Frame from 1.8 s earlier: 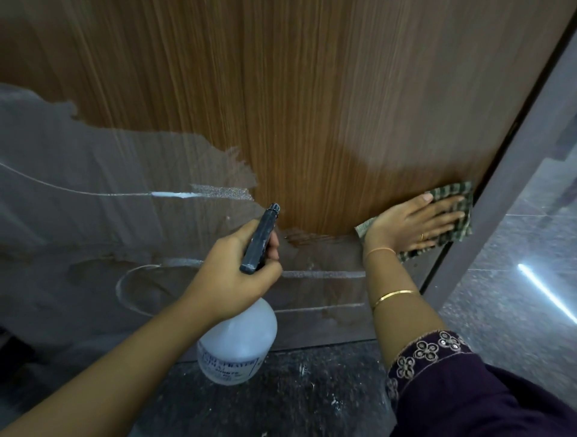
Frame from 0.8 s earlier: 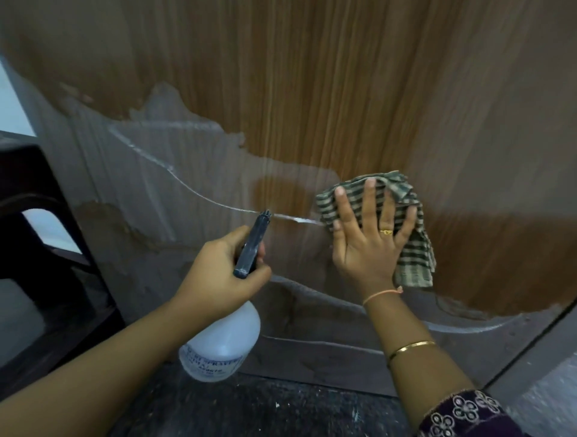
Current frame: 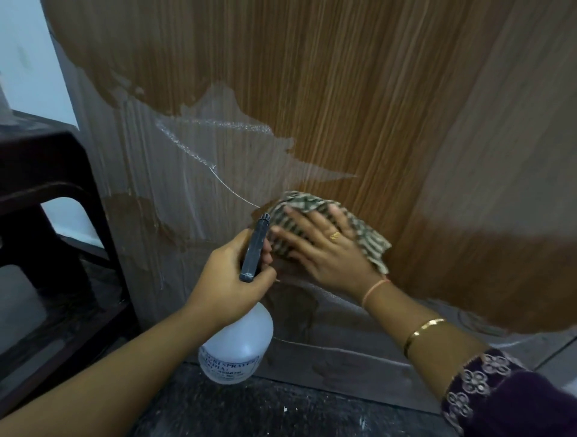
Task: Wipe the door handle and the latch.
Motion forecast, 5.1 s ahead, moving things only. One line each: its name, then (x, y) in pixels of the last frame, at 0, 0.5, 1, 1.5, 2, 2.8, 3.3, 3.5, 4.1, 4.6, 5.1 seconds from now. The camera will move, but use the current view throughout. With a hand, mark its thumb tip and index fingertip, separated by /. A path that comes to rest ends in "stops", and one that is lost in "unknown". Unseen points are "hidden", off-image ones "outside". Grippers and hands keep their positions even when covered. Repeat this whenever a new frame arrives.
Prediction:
white spray bottle with black nozzle: (240, 324) (225, 323) (227, 290) (209, 294) (178, 264) (154, 277) (130, 279) (120, 277) (131, 286) (114, 300) (109, 314)
green checkered cloth: (326, 227) (366, 219) (262, 159) (390, 172) (232, 107) (199, 108) (160, 151) (168, 166) (96, 18) (150, 207) (132, 118)
left hand: (271, 267)/(272, 253) (262, 263)/(263, 254) (246, 220)/(240, 216) (231, 216)/(230, 214) (188, 185)/(182, 185) (167, 198)/(158, 198) (142, 202)/(131, 200) (130, 200)/(127, 195) (139, 216)/(132, 214) (124, 228)/(118, 224) (120, 243)/(112, 242)
right hand: (294, 241)/(280, 216) (324, 239)/(317, 205) (237, 188)/(217, 154) (342, 182)/(348, 138) (191, 126)/(180, 77) (178, 139)/(146, 105) (141, 164)/(124, 140) (148, 194)/(142, 183) (60, 48)/outside (137, 215)/(122, 202) (110, 146)/(94, 99)

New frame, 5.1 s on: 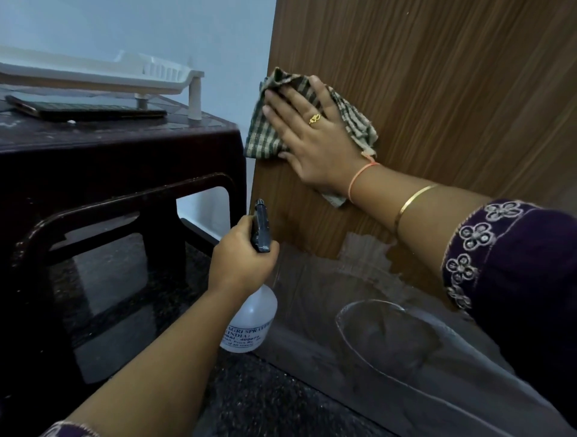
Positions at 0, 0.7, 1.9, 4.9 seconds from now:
white spray bottle with black nozzle: (253, 304) (287, 352) (220, 347) outside
green checkered cloth: (307, 124) (354, 225) (279, 230) hidden
left hand: (270, 238)/(264, 236) (339, 304)/(333, 297) (251, 285)/(247, 280) outside
right hand: (283, 148)/(279, 104) (340, 236)/(319, 216) (254, 247)/(236, 235) unknown

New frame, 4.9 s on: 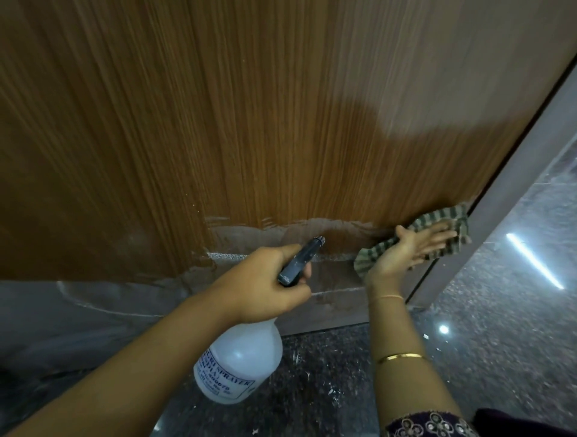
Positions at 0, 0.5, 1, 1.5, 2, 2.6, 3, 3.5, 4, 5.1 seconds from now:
white spray bottle with black nozzle: (248, 339) (233, 339) (218, 338) (124, 367) (66, 406) (8, 417) outside outside outside (40, 412)
green checkered cloth: hidden hidden (369, 237) (253, 255) (321, 239) (205, 252) (188, 219) (170, 309) (177, 332) (172, 298)

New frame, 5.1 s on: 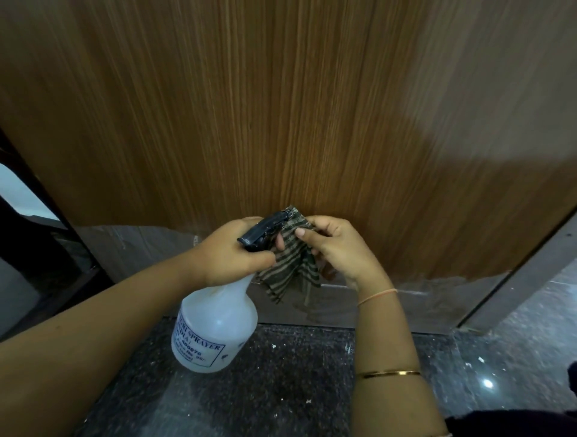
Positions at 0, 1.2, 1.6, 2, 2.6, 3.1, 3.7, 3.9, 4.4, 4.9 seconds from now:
white spray bottle with black nozzle: (222, 305) (217, 315) (160, 332) (160, 344) (113, 351) (80, 355) (60, 364) (68, 362) (62, 385) (61, 392)
green checkered cloth: (290, 257) (406, 238) (300, 175) (287, 174) (247, 224) (118, 211) (179, 273) (113, 223) (115, 257) (220, 295)
left hand: (282, 262)/(286, 246) (248, 266)/(257, 255) (196, 279)/(201, 272) (210, 287)/(200, 294) (151, 285)/(137, 295) (105, 288)/(103, 292) (82, 292)/(84, 299) (89, 294)/(87, 301) (91, 314)/(85, 322) (97, 318)/(94, 323)
right hand: (296, 229)/(287, 227) (381, 236)/(408, 227) (261, 205)/(278, 171) (262, 196)/(272, 175) (247, 248)/(232, 231) (135, 244)/(123, 231) (196, 290)/(177, 286) (137, 256)/(117, 245) (128, 280)/(102, 276) (227, 311)/(210, 300)

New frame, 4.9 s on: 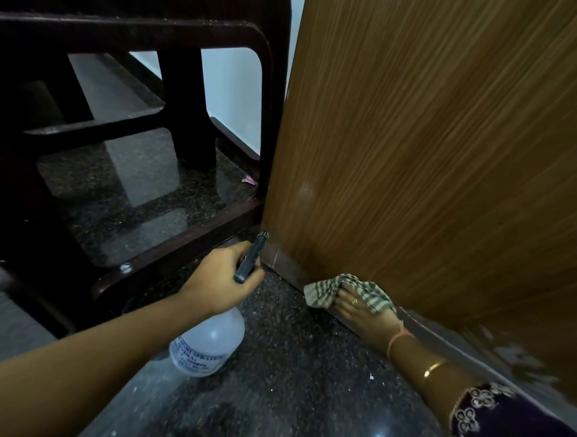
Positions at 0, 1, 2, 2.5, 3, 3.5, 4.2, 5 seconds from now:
white spray bottle with black nozzle: (212, 324) (227, 329) (192, 337) (203, 333) (237, 359) (254, 382) (302, 367) (349, 399)
green checkered cloth: (347, 294) (336, 306) (294, 279) (273, 246) (355, 322) (415, 360) (468, 369) (540, 366)
left hand: (262, 268)/(255, 270) (277, 283)/(270, 284) (249, 286)/(232, 289) (262, 288)/(248, 289) (306, 326)/(290, 323) (336, 355)/(318, 345) (391, 359)/(376, 347) (441, 386)/(412, 366)
right hand: (349, 316)/(333, 291) (349, 345)/(339, 309) (293, 296)/(291, 288) (264, 267)/(259, 243) (364, 349)/(366, 344) (419, 384)/(399, 366) (439, 392)/(438, 358) (475, 355)/(506, 337)

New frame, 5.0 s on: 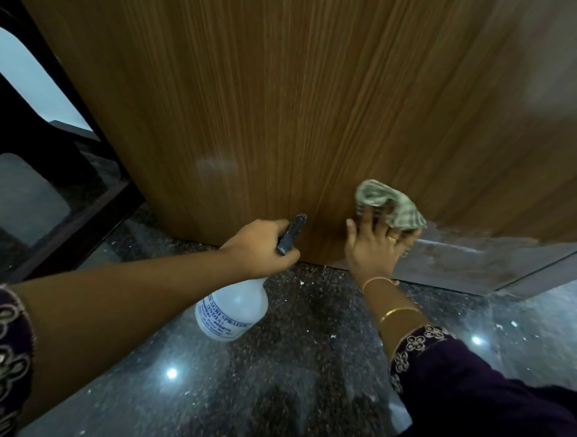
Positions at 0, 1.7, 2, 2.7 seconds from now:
white spray bottle with black nozzle: (238, 294) (284, 290) (265, 285) (235, 272)
green checkered cloth: (389, 207) hidden (378, 245) (340, 222)
left hand: (299, 250)/(285, 249) (342, 253)/(330, 251) (320, 245)/(310, 244) (285, 225)/(279, 225)

